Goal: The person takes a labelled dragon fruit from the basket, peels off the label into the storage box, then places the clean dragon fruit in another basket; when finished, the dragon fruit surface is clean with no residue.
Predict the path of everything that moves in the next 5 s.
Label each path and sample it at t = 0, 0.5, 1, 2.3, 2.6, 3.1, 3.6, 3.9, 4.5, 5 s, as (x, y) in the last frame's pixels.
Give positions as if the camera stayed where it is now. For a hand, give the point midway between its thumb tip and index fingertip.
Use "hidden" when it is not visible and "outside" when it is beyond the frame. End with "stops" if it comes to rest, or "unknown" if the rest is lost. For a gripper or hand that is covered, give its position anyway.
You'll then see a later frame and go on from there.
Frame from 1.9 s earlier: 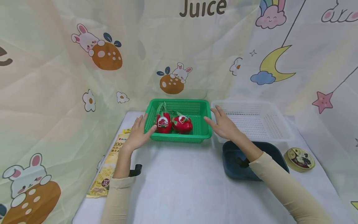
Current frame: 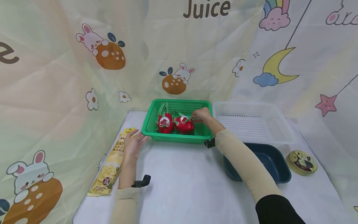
red dragon fruit: (184, 125) (183, 126) (183, 126) (185, 119) (188, 119) (192, 121) (197, 128) (199, 133) (200, 145) (195, 159)
red and white fruit label: (184, 120) (183, 121) (184, 122) (188, 116) (191, 116) (197, 120) (203, 128) (206, 134) (207, 147) (201, 162)
right hand: (194, 114) (192, 117) (193, 118) (196, 108) (200, 108) (206, 110) (213, 119) (217, 124) (220, 138) (214, 153)

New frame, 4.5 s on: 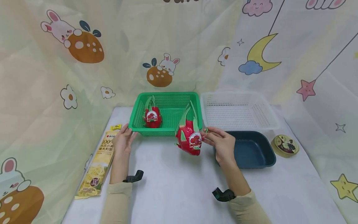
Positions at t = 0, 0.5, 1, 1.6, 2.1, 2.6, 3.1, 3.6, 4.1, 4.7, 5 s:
red dragon fruit: (189, 139) (183, 153) (183, 160) (184, 163) stops
red and white fruit label: (195, 140) (190, 155) (188, 163) (188, 165) stops
left hand: (129, 126) (129, 127) (129, 127) (129, 126) (125, 126) (144, 128) (166, 139) (171, 143) stops
right hand: (208, 130) (203, 145) (201, 153) (200, 155) (203, 151) (198, 152) (196, 155) (195, 155) (195, 155) stops

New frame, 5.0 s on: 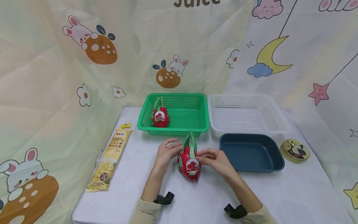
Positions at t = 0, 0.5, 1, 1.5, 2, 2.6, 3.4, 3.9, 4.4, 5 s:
red and white fruit label: (192, 166) (191, 168) (192, 166) (192, 165) (190, 165) (191, 166) (190, 166) (192, 165) (195, 162) (205, 148)
right hand: (200, 158) (200, 160) (199, 160) (198, 159) (197, 159) (197, 162) (195, 162) (197, 160) (200, 157) (211, 143)

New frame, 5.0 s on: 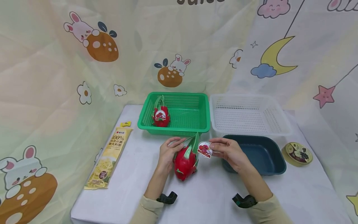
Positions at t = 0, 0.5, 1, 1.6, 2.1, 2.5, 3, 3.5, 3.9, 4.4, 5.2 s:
red and white fruit label: (205, 149) (220, 145) (234, 144) (234, 149) (231, 154) stops
right hand: (212, 144) (227, 140) (239, 139) (239, 142) (236, 145) (235, 148) (237, 150) (236, 151) (236, 150) (235, 148) (212, 154)

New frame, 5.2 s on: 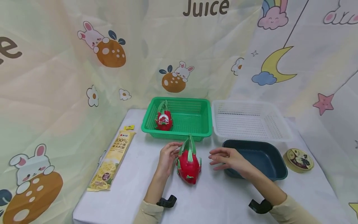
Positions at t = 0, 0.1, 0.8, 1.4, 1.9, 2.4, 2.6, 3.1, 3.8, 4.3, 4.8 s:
red dragon fruit: (189, 167) (189, 167) (189, 167) (191, 168) (195, 172) (204, 171) (208, 169) (223, 155) (236, 127) (233, 118) (230, 120)
left hand: (179, 145) (179, 145) (181, 145) (184, 146) (183, 145) (189, 143) (192, 142) (200, 138) (211, 136) (215, 137) (217, 136)
right hand: (214, 157) (211, 158) (202, 160) (204, 158) (208, 160) (218, 159) (223, 158) (238, 145) (252, 122) (247, 112) (242, 115)

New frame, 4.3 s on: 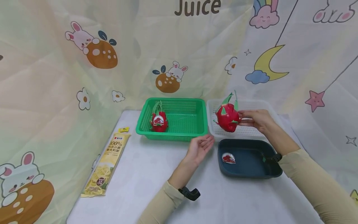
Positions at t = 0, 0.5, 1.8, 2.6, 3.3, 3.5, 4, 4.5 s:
red dragon fruit: (228, 118) (225, 119) (223, 125) stops
left hand: (210, 137) (212, 136) (209, 138) (188, 139) (149, 133) (140, 135) (132, 136) (133, 135)
right hand: (242, 111) (237, 114) (234, 118) (202, 108) (177, 114) (173, 116) (169, 114) (167, 119)

